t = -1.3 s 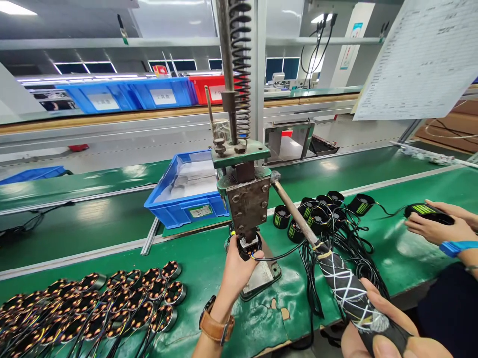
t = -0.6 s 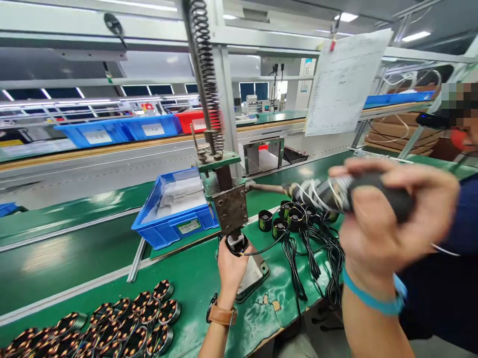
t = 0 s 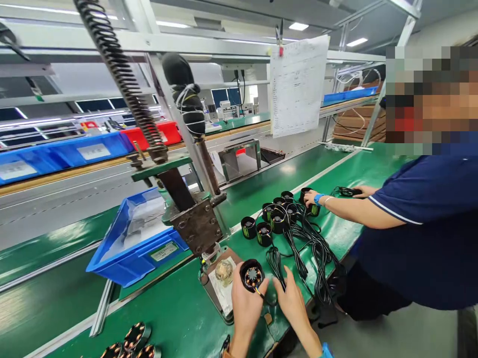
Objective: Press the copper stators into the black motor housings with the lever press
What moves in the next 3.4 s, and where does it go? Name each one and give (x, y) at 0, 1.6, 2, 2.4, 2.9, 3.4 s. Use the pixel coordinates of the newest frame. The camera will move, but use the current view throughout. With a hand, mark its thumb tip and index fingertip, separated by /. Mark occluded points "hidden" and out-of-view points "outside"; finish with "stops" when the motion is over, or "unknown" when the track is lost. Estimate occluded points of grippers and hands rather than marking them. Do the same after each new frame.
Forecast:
black motor housing with stator and cable: (252, 276) (268, 237) (268, 235) (270, 234) (291, 231) (308, 223)
bunch of black motors with cables: (276, 217) (281, 212) (280, 212) (282, 210) (295, 202) (307, 195)
left hand: (264, 279)/(247, 264) (273, 242)/(252, 232) (254, 223)/(243, 223) (257, 220)/(248, 217) (273, 212)/(262, 210) (290, 201)/(279, 200)
right hand: (275, 276)/(282, 268) (320, 254)/(322, 245) (320, 247)/(329, 231) (331, 241)/(334, 226) (343, 225)/(348, 212) (354, 209)/(362, 201)

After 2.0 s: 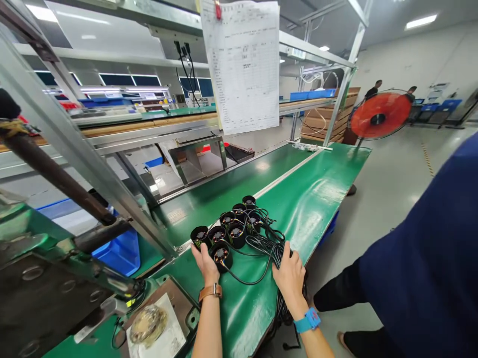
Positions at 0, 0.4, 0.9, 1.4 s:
black motor housing with stator and cable: (221, 256) (224, 253) (249, 246) (270, 233)
bunch of black motors with cables: (234, 227) (237, 224) (253, 213) (268, 202)
left hand: (203, 243)/(193, 241) (208, 238)/(200, 233) (229, 225)/(219, 221) (250, 209)/(240, 207)
right hand: (279, 262)/(289, 243) (291, 254)/(294, 235) (303, 233)/(309, 218) (314, 214)/(322, 205)

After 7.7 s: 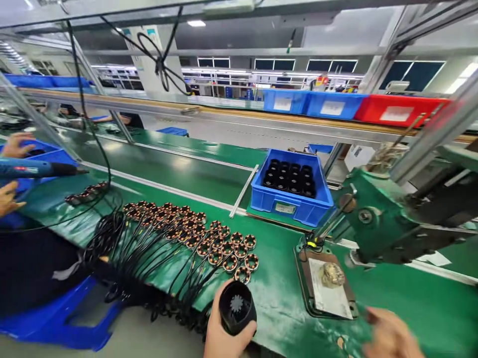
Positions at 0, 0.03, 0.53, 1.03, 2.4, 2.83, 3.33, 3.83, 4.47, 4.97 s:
black motor housing: (237, 306) (232, 310) (177, 323) outside (263, 295) (280, 307) (282, 308) (281, 304) (291, 286) (292, 285)
copper stator with cable: (251, 262) (251, 262) (251, 261) (251, 246) hidden (309, 305) (291, 308) (289, 303) (292, 283) (294, 281)
left hand: (247, 314)/(229, 283) (242, 317)/(224, 285) (188, 325)/(172, 301) outside/(134, 336) (277, 307)/(253, 275) (290, 320)/(268, 288) (289, 316)/(278, 293) (287, 311)/(276, 289) (285, 299)/(283, 274) (251, 224)/(252, 214)

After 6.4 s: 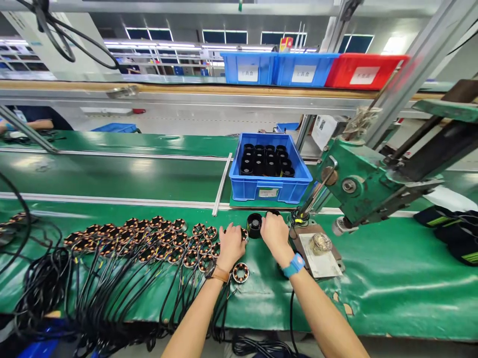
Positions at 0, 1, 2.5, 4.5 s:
black motor housing: (255, 225) (264, 228) (254, 229) (276, 229)
black motor housing: (273, 217) (282, 224) hidden (257, 253)
copper stator with cable: (230, 239) (235, 247) (254, 225) (278, 225)
left hand: (243, 240)/(243, 229) (238, 254)/(221, 232) (259, 231)/(241, 215) (295, 267)/(259, 230)

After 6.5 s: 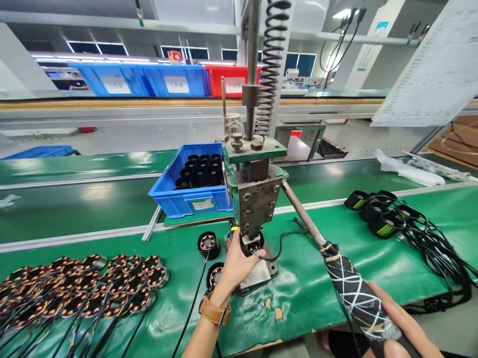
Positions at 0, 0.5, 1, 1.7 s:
press lever with wrapped grip: hidden (350, 294) (381, 87) (266, 45)
black motor housing: (252, 243) (252, 242) (255, 247) (312, 229)
copper stator with cable: (252, 241) (253, 240) (255, 245) (312, 228)
left hand: (263, 250)/(252, 229) (264, 248)/(253, 230) (263, 247)/(243, 233) (317, 235)/(301, 220)

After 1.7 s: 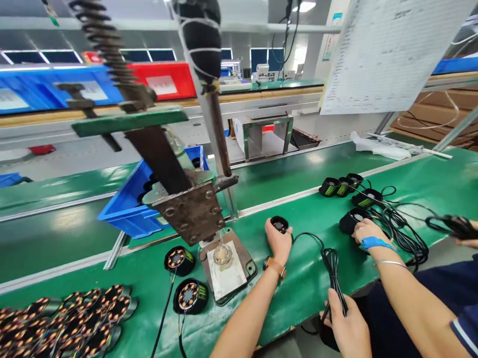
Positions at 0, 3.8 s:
press lever with wrapped grip: (202, 40) (309, 284)
black motor housing: (190, 296) (217, 253)
copper stator with cable: (188, 294) (214, 251)
black motor housing: (279, 227) (299, 201)
copper stator with cable: (279, 225) (301, 197)
left hand: (290, 229)/(275, 216) (231, 257)/(219, 239)
right hand: (327, 283)/(327, 294) (293, 288)/(310, 283)

